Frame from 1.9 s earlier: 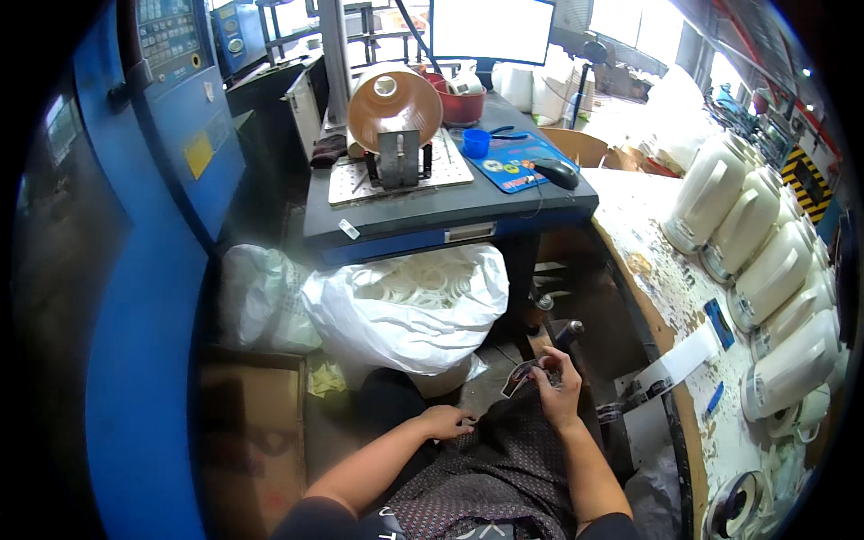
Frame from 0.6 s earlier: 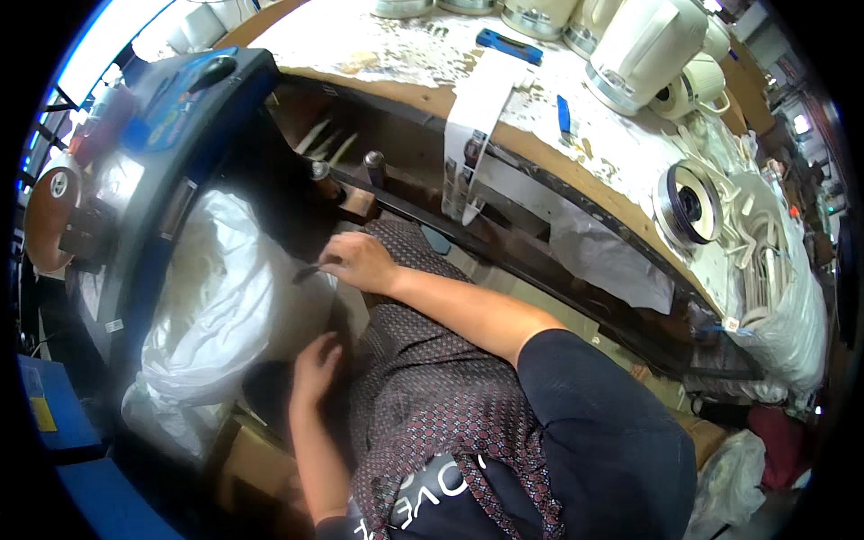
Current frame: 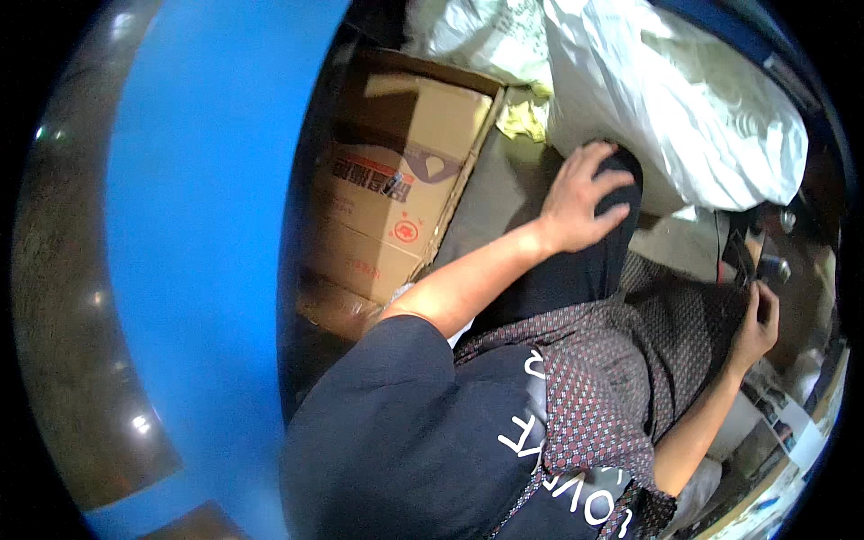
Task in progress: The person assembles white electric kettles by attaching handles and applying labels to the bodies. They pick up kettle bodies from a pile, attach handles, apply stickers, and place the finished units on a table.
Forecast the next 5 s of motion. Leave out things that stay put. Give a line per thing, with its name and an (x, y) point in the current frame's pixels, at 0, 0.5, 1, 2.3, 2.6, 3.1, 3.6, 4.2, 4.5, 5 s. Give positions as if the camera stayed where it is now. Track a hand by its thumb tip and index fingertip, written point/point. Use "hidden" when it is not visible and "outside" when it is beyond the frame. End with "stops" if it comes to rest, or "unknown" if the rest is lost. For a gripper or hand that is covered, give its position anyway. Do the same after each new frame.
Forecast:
white kettle body: hidden (319, 202) (423, 228) (740, 389) (709, 295) (717, 384) (758, 500) (720, 323) stops
printed label sticker: (744, 263) (745, 258) (746, 268) (650, 348) (715, 378) (746, 325) (772, 264) (648, 359) (648, 353) (648, 351)
left hand: (618, 209)/(623, 179) (452, 162)/(435, 139) (427, 195)/(414, 171) (606, 342)/(650, 338) (595, 295)/(638, 314) (613, 353)/(651, 345) (618, 151)/(636, 125) (636, 349)/(621, 348) (635, 340)/(621, 339) (633, 338)/(614, 333)
right hand: (755, 288)/(757, 283) (757, 289)/(758, 277) (756, 289)/(756, 280) (656, 387)/(667, 378) (694, 402)/(733, 398) (706, 442)/(729, 419) (712, 312)/(773, 284) (665, 367)/(666, 367) (663, 361)/(664, 360) (659, 362)/(667, 363)

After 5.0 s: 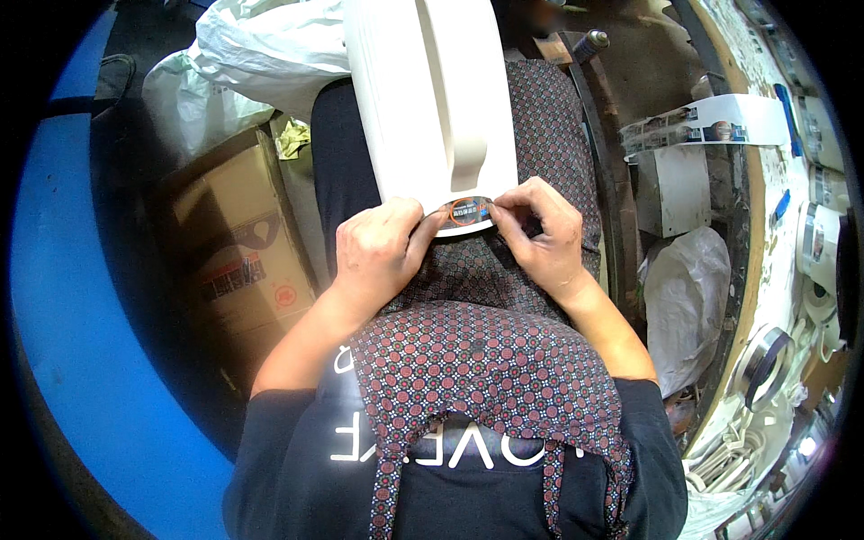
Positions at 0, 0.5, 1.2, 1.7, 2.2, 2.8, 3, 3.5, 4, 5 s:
white kettle body: (432, 108) (442, 99) (423, 233) (449, 151) (427, 110) (442, 130) (440, 128) (564, 263) (543, 230) (506, 174)
white gasket ring: hidden hidden hidden hidden hidden (579, 62) (603, 174) (559, 236) (539, 215) (481, 163)
white plastic sprue: hidden outside outside (436, 77) hidden hidden hidden hidden hidden hidden
left hand: (438, 216)/(411, 228) (343, 47)/(315, 9) (512, 195)/outside (509, 186)/outside (466, 114)/(439, 102) (480, 124)/(451, 116) (506, 142)/(482, 74) (567, 321)/(568, 21) (553, 281)/(565, 96) (450, 332)/(430, 8)
right hand: (496, 210)/(504, 203) (521, 172)/(537, 115) (522, 133)/(589, 147) (438, 43)/(492, 49) unknown

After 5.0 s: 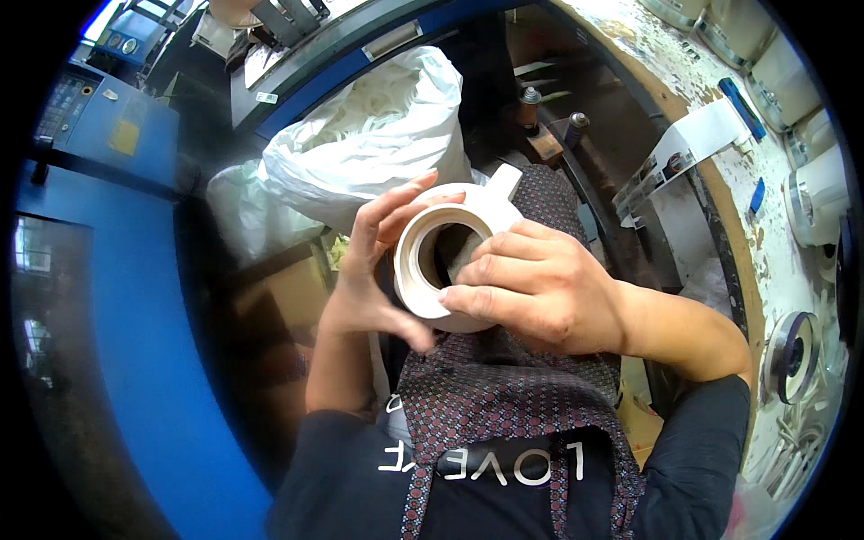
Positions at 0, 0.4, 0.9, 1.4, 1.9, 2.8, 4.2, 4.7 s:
white kettle body: (459, 256) (438, 245) (438, 236) (432, 240) (426, 241) (480, 126) (195, 237) (420, 265)
white gasket ring: (448, 254) (407, 250) (400, 260) (399, 260) (396, 253) hidden hidden hidden
left hand: (443, 351)/(407, 177) (381, 235)/(388, 208) (369, 235)/(375, 215) (310, 144)/(313, 150) (383, 217)/(364, 214) (282, 81)/(304, 76) (224, 290)/(231, 266) (280, 224)/(297, 194)
right hand: (492, 317)/(457, 298) (438, 311)/(414, 295) (424, 323)/(419, 308) (424, 321)/(401, 300) (421, 313)/(404, 291) (579, 138)/(572, 120) (283, 115)/(268, 61) (537, 261)/(524, 234)

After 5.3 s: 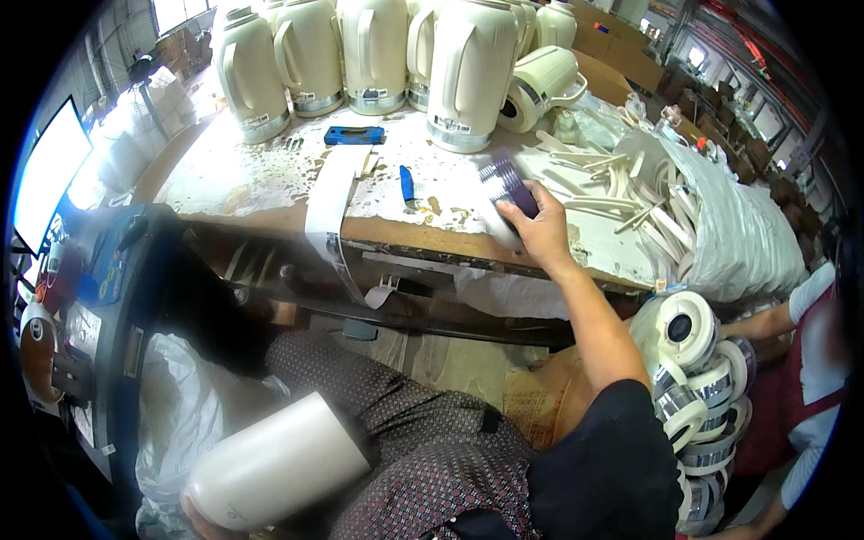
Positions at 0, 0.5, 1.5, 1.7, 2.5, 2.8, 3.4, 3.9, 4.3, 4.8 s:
white kettle body: (277, 466) (229, 508) (254, 452) (253, 449) (260, 452) (263, 454) (259, 457) (259, 463) (258, 461) (250, 441)
kettle base with chrome band: (505, 201) (338, 382) (288, 399) (282, 389) (300, 385) (320, 391) (295, 402) (282, 411) (281, 411) (294, 368)
left hand: (182, 497)/(191, 479) (181, 515)/(185, 491) (214, 519)/(206, 494) (215, 521)/(204, 489) (190, 509)/(184, 485) (189, 501)/(184, 480) (192, 495)/(188, 477) (193, 495)/(190, 480) (195, 502)/(191, 489) (190, 505)/(186, 496)
right hand: (500, 202)/(514, 182) (346, 317)/(338, 324) (339, 461)/(307, 396) (327, 452)/(301, 382) (338, 428)/(305, 363) (322, 376)/(305, 349) (343, 447)/(301, 386) (346, 463)/(300, 410) (343, 461)/(290, 400) (306, 389)/(292, 333)

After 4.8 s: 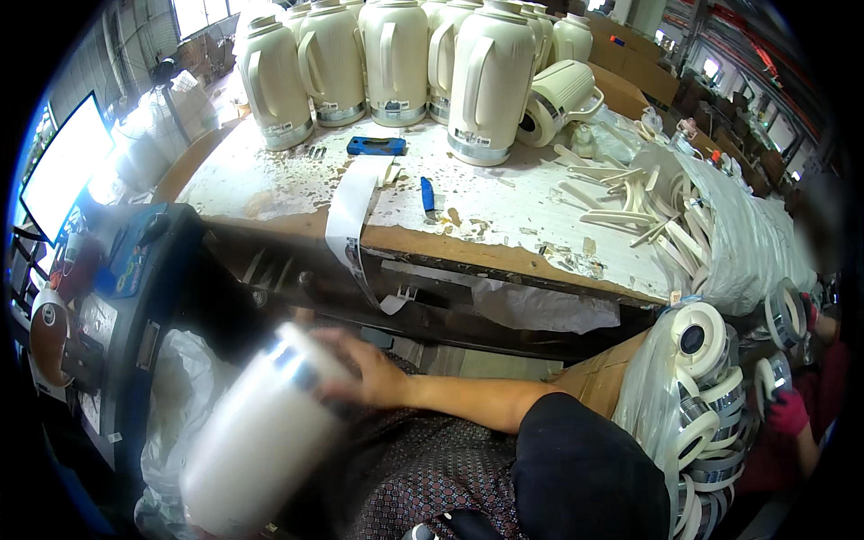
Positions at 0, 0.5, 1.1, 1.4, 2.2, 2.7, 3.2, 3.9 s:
white kettle body: (263, 439) (260, 461) (305, 389) (323, 381) (339, 393) stops
kettle base with chrome band: (313, 369) (345, 410) hidden hidden hidden hidden hidden hidden
left hand: (195, 498)/(192, 489) (166, 498)/(159, 489) (302, 380)/(285, 387) (322, 368)/(312, 366) (335, 379)/(321, 382) (340, 379)/(323, 382) (342, 382)/(333, 378) (346, 389)/(332, 388)
right hand: (323, 389)/(312, 335) (327, 379)/(322, 400) (379, 404)/(366, 357) (389, 410)/(379, 363) (397, 404)/(393, 360) (401, 401)/(398, 356) unknown

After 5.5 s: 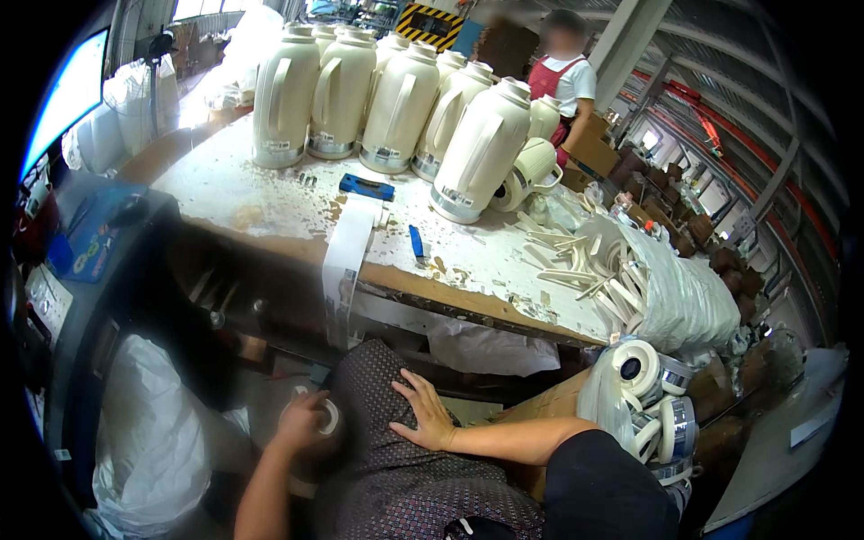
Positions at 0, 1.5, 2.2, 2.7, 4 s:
white kettle body: (319, 432) (328, 437) (319, 444) (292, 457) (281, 469)
left hand: (329, 434)/(321, 425) (340, 443)/(330, 434) (333, 443)/(322, 435) (310, 461)/(294, 458) (303, 473)/(285, 466)

